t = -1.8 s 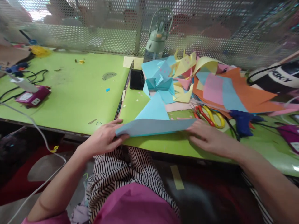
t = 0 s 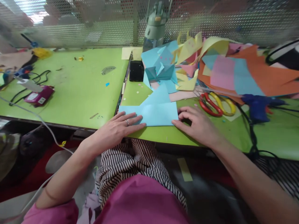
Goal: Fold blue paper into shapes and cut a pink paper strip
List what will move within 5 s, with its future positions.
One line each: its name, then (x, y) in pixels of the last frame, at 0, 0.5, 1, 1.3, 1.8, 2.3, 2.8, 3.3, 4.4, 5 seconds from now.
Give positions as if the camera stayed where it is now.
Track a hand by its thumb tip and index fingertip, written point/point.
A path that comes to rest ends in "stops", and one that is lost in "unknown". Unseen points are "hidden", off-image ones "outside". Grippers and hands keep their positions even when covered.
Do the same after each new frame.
light blue paper sheet: (153, 111) (153, 112) (152, 111) (152, 111) (151, 111) (153, 107) (152, 110) (153, 111) (166, 85) (148, 134)
left hand: (120, 128)/(145, 125) (118, 128)/(144, 125) (145, 135)/(149, 124) (170, 154)/(165, 124) (172, 157)/(165, 124) (165, 157)/(161, 121) (139, 156)/(132, 120) (128, 143)/(131, 125) (111, 47)/(114, 27) (148, 84)/(143, 89)
right hand: (172, 120)/(180, 123) (173, 119)/(180, 124) (172, 120)/(180, 124) (173, 120)/(180, 124) (178, 125)/(171, 117) (172, 132)/(163, 122) (170, 133)/(163, 124) (170, 141)/(174, 118) (217, 85)/(206, 85) (177, 133)/(177, 128)

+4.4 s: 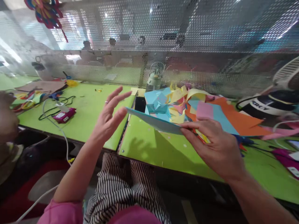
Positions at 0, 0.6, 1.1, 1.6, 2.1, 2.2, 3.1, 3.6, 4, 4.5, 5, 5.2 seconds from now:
light blue paper sheet: (158, 123) (145, 157) (148, 163) (147, 162) (152, 157) (152, 158) (151, 156) (151, 156) stops
thin metal craft knife: hidden hidden hidden hidden hidden (181, 174) (174, 185) (171, 182) (167, 176) (168, 177) (168, 172) (171, 169)
left hand: (134, 110)/(134, 96) (148, 118)/(144, 120) (163, 160)/(156, 137) (163, 159)/(156, 133) (161, 178)/(159, 147) (160, 176)/(159, 147) unknown
right hand: (183, 128)/(179, 127) (167, 157)/(168, 153) (167, 165)/(165, 165) (199, 134)/(200, 136) (192, 159)/(192, 165) (184, 175)/(184, 184) (175, 187)/(178, 197) (176, 180)/(171, 189) (172, 181)/(164, 187) (172, 178)/(171, 196) (174, 175)/(173, 192) (178, 175)/(176, 190)

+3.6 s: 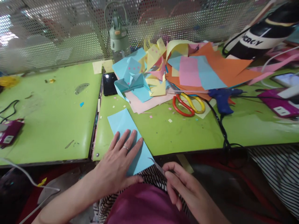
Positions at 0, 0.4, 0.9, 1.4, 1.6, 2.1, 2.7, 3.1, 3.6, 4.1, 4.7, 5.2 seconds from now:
light blue paper sheet: (133, 144) (132, 142) (132, 143) (132, 143) (132, 143) (132, 146) (133, 142) (129, 145) (129, 148) (132, 152) (130, 163) (130, 162)
thin metal craft knife: (159, 168) (155, 161) (156, 162) (154, 157) (157, 153) (168, 166) (158, 164) (157, 162) (156, 166) (152, 160) (148, 165) (148, 163)
left hand: (144, 178)/(143, 139) (136, 172)/(142, 143) (143, 185)/(142, 144) (140, 176)/(142, 144) (141, 174)/(142, 144) (128, 173)/(143, 147) (128, 170)/(143, 149) (126, 175)/(141, 152) (125, 177)/(143, 154) (135, 188)/(144, 158) (132, 169)/(129, 139) (129, 161)/(126, 136)
right hand: (163, 167)/(160, 173) (159, 168)/(153, 171) (159, 164)/(162, 180) (160, 161)/(163, 175) (165, 161)/(165, 172) (175, 172)/(167, 183) (163, 167)/(165, 187) (163, 165)/(163, 185) (160, 165)/(160, 186) (155, 159)/(157, 178) (156, 178)/(150, 170) (157, 169)/(149, 176)

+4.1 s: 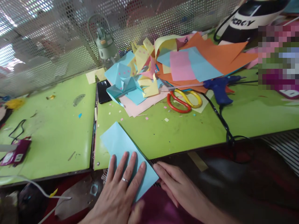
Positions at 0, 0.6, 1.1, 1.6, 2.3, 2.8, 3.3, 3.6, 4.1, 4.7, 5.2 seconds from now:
light blue paper sheet: (131, 157) (130, 168) (130, 167) (131, 168) (133, 181) (130, 183) (131, 187) (131, 188) (134, 186) (129, 179) (136, 184)
thin metal craft knife: (151, 163) (149, 168) (149, 166) (147, 162) (151, 172) (148, 167) (150, 178) (147, 168) (147, 164) (147, 170) (152, 164)
left hand: (137, 194)/(143, 162) (133, 174)/(126, 144) (130, 166)/(123, 141) (130, 167)/(123, 141) (134, 167)/(129, 141) (134, 167)/(129, 140) (135, 176)/(130, 146) (136, 174)/(130, 145) (135, 171)/(130, 145) (125, 170)/(109, 132) (126, 147)/(124, 138)
right hand: (153, 162)/(159, 181) (157, 181)/(153, 174) (157, 172)/(152, 180) (153, 164)/(149, 172) (159, 187)/(152, 185) (161, 184)/(152, 176) (152, 178)/(156, 193) (150, 170)/(160, 190) (148, 164)/(161, 182) (153, 176)/(160, 190) (153, 168)/(164, 184)

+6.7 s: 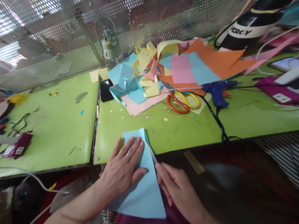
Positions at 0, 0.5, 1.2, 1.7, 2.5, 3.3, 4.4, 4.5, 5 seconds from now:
light blue paper sheet: (141, 182) (140, 177) (144, 179) (143, 163) (144, 162) (144, 164) (130, 169) (130, 166) (141, 84)
thin metal craft knife: (153, 156) (155, 166) (157, 158) (156, 151) (157, 153) (176, 149) (164, 114) stops
left hand: (146, 170)/(144, 144) (144, 163)/(144, 143) (144, 163)/(145, 143) (144, 164)/(144, 144) (150, 174)/(147, 147) (152, 178)/(148, 147) (130, 135)/(135, 117) (126, 129)/(129, 110) (118, 77)/(112, 68)
right hand: (156, 164)/(161, 185) (155, 172)/(161, 191) (157, 160)/(165, 176) (158, 156)/(160, 172) (156, 157)/(163, 174) (174, 157)/(179, 175) (146, 151)/(151, 130) (150, 144)/(154, 126) (178, 115)/(178, 109)

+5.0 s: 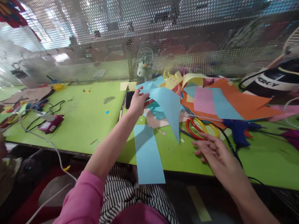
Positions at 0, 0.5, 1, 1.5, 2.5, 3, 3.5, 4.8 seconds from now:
light blue paper sheet: (166, 105) (184, 113) (203, 124) (205, 144) (135, 129) (135, 130) (139, 133) (151, 135)
left hand: (149, 94)/(145, 86) (155, 95)/(152, 95) (161, 97)/(160, 94) (173, 153)/(170, 155) (155, 144)/(153, 147) (155, 143)/(152, 149) (152, 142)/(148, 143) (131, 132)/(138, 131)
right hand: (198, 140)/(196, 135) (196, 134)/(203, 124) (211, 136)/(212, 131) (207, 117)/(210, 118) (193, 145)/(190, 148) (169, 153)/(168, 157) (176, 148)/(171, 153) (178, 146)/(177, 144)

